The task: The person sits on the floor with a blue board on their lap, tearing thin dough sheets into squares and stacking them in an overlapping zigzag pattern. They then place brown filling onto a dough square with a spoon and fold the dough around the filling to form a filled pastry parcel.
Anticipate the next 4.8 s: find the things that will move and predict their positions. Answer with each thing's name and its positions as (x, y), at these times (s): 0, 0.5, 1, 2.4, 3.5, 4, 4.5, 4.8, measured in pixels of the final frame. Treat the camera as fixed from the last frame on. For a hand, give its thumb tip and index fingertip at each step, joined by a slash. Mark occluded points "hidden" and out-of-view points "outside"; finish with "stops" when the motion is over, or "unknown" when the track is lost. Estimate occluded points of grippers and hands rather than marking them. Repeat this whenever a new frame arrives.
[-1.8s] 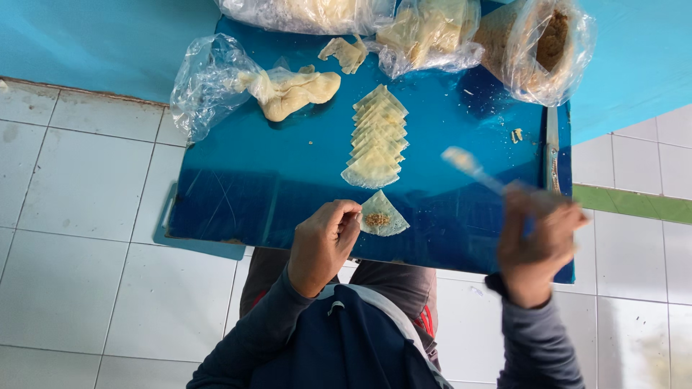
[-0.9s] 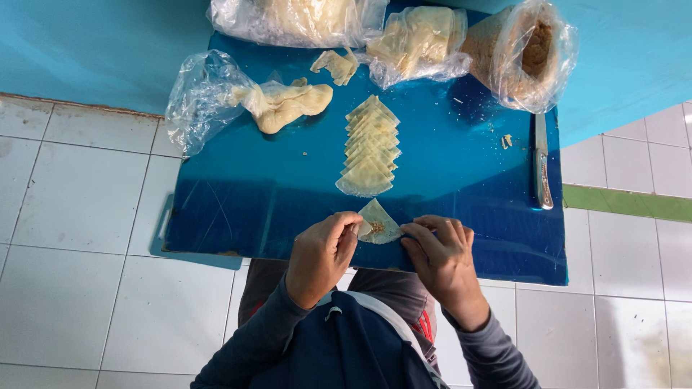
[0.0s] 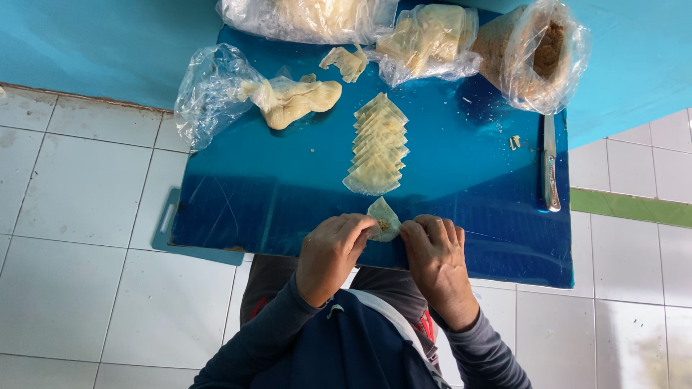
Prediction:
thin dough wrapper with brown filling: (383, 221) (383, 220) (379, 216) (381, 222) (382, 210) stops
left hand: (371, 232)/(371, 220) (371, 232)/(372, 219) (369, 232)/(372, 218) (374, 244)/(373, 232) (378, 211)/(372, 202) (374, 223)/(370, 216) (376, 217)/(367, 210) (377, 212)/(365, 204)
right hand: (403, 235)/(404, 225) (408, 229)/(404, 221) (386, 228)/(390, 217) (385, 249)/(384, 232) (384, 228)/(384, 217) stops

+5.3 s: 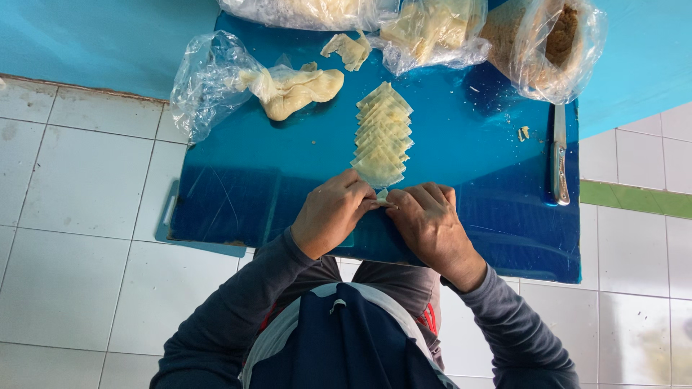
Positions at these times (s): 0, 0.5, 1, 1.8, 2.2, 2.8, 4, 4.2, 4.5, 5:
thin dough wrapper with brown filling: (383, 201) (380, 195) (378, 209) (401, 238) hidden hidden hidden hidden hidden hidden
thin fan-shaped dough wrapper: (378, 171) (378, 171) (378, 171) (378, 171) (378, 171) (378, 171) (441, 154) (398, 195) (402, 202) (411, 205)
left hand: (380, 206)/(371, 195) (375, 200)/(370, 189) (371, 213)/(369, 202) (375, 208)/(367, 186) (367, 209)/(361, 189) (354, 191)/(345, 166) (370, 188)/(371, 170) (373, 188)/(375, 167) (383, 199)/(374, 179) (392, 206)/(383, 206)
right hand: (388, 211)/(389, 200) (394, 208)/(388, 189) (388, 226)/(388, 199) (410, 246)/(410, 234) (361, 268)/(361, 258) (399, 328)/(390, 307) (447, 153)/(451, 143) (404, 216)/(400, 196) (447, 200)/(455, 189) (572, 64)/(587, 56)

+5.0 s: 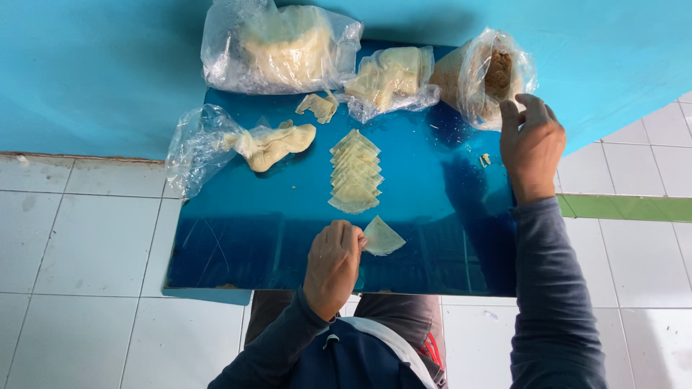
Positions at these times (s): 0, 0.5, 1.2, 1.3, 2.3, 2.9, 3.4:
clear plastic spoon: hidden (508, 91) (513, 97) (510, 97) (401, 234) (394, 237) (394, 240)
left hand: (367, 241)/(357, 241) (360, 240)/(355, 235) (360, 241)/(357, 232) (360, 241)/(357, 232) (351, 241)/(348, 232) (356, 251)/(363, 237) (358, 254)/(368, 238)
right hand: (506, 100)/(518, 92) (522, 98)/(518, 85) (531, 92)/(529, 89) (530, 94)/(526, 91) (429, 241)/(425, 232) (422, 244)/(418, 237) (419, 248)/(416, 240)

